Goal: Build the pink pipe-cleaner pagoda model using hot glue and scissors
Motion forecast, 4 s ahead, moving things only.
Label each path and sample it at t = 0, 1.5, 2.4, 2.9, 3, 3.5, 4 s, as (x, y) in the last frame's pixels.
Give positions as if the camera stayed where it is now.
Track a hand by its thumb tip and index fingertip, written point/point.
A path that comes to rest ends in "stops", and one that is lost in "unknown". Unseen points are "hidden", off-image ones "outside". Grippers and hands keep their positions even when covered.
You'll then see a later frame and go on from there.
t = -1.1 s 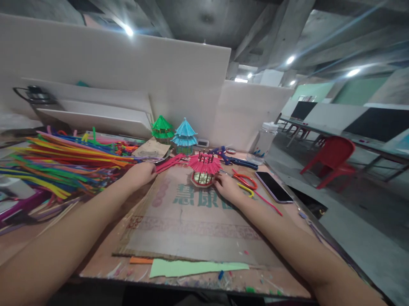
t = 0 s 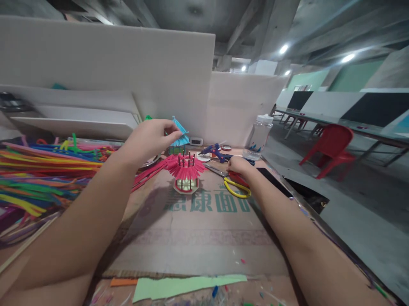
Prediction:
single pink pipe cleaner: (238, 176) (246, 171) (248, 171) (245, 172) (250, 173) (225, 172) (231, 179)
left hand: (180, 134)/(176, 138) (186, 166)/(189, 147) (183, 160)/(182, 158) (181, 158)/(179, 159) (180, 157)/(179, 159) (180, 155)/(182, 150) (186, 165)/(186, 142)
right hand: (223, 168)/(225, 164) (200, 151)/(196, 154) (201, 153)/(196, 156) (200, 154)/(195, 157) (205, 150)/(200, 152) (214, 162)/(211, 162) (224, 157)/(222, 157)

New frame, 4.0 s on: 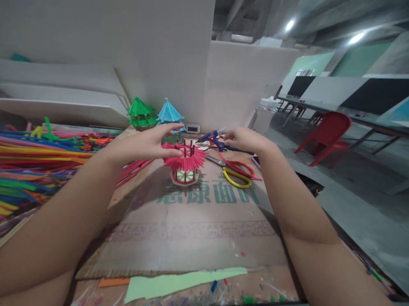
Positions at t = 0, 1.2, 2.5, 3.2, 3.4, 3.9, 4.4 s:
blue-handled cutting pliers: hidden hidden (199, 120) (199, 127) (199, 127) (200, 142) (196, 146)
left hand: (181, 154)/(181, 128) (144, 156)/(135, 155) (173, 128)/(177, 125) (177, 145)/(177, 149) (175, 147)/(175, 150) (176, 150)/(178, 150) (174, 150)/(178, 151)
right hand: (223, 145)/(222, 145) (207, 155)/(204, 156) (198, 125)/(192, 117) (199, 130)/(196, 124) (200, 131)/(196, 127) (196, 143)/(192, 139) (195, 146)/(194, 148)

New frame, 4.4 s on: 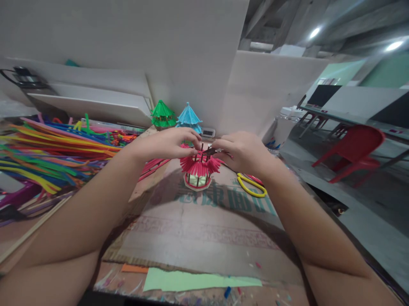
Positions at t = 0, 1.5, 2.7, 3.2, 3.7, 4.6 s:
single pink pipe cleaner: (253, 177) (253, 177) (253, 177) (276, 170) (245, 168) (233, 156)
blue-handled cutting pliers: (215, 150) (216, 137) (239, 149) (254, 155) hidden hidden
left hand: (196, 152)/(198, 153) (209, 140)/(211, 138) (178, 127)/(173, 131) (212, 160)/(206, 140) (206, 158)/(206, 139) (197, 161)/(201, 137)
right hand: (216, 150)/(214, 152) (215, 142)/(207, 130) (238, 147)/(238, 152) (229, 167)/(231, 162) (238, 158)/(237, 157) (223, 169)/(229, 174)

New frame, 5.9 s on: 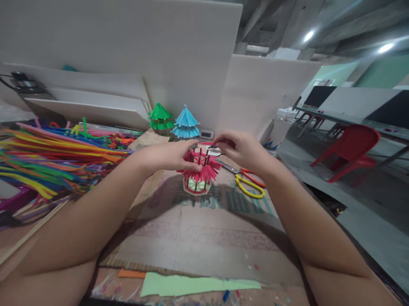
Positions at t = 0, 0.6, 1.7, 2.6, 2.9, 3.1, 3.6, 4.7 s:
pink pipe-cleaner pagoda: (199, 171) (198, 171) (197, 172) (197, 171) (198, 173) (198, 171) (196, 180) (196, 176)
single pink pipe cleaner: (208, 144) (209, 145) (209, 145) (212, 145) (221, 158) hidden hidden hidden
left hand: (202, 170)/(203, 146) (194, 165)/(196, 145) (198, 158)/(199, 138) (202, 145)/(201, 148) (202, 147)/(200, 147) (206, 148)/(204, 148) (204, 145)/(202, 149) (195, 184)/(202, 144)
right hand: (218, 145)/(212, 147) (219, 145)/(212, 146) (218, 146)/(211, 148) (221, 143)/(216, 145) (222, 152)/(222, 156) (213, 148)/(208, 152) (210, 158)/(211, 166) (205, 155)/(201, 158)

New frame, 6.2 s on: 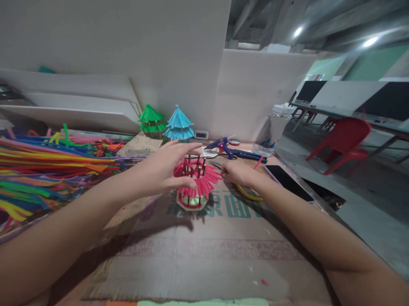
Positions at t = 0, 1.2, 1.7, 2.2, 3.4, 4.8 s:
single pink pipe cleaner: (258, 163) (201, 154) (198, 161) (199, 163) (196, 164) (195, 166)
left hand: (204, 187)/(204, 146) (186, 149)/(182, 153) (193, 161)/(190, 163) (192, 163)/(194, 163) (189, 162)/(189, 165) (190, 164)/(189, 168)
right hand: (227, 178)/(225, 179) (223, 154)/(218, 157) (213, 166)/(203, 163) (207, 167)/(202, 167) (206, 168)/(199, 168) (206, 167)/(196, 168)

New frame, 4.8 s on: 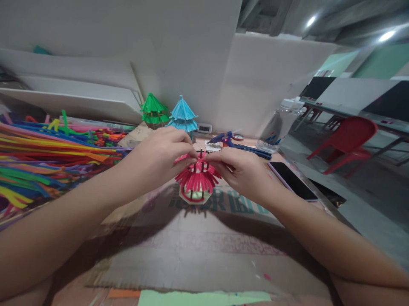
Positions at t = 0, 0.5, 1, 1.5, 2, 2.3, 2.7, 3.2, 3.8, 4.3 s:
left hand: (196, 157)/(194, 161) (196, 157)/(193, 160) (206, 167)/(203, 161) (206, 165)/(206, 164) (205, 165)/(205, 165) (206, 165)/(205, 165) (201, 157)/(201, 157) (197, 156)/(196, 158) (194, 157)/(197, 160) (194, 158)/(197, 160)

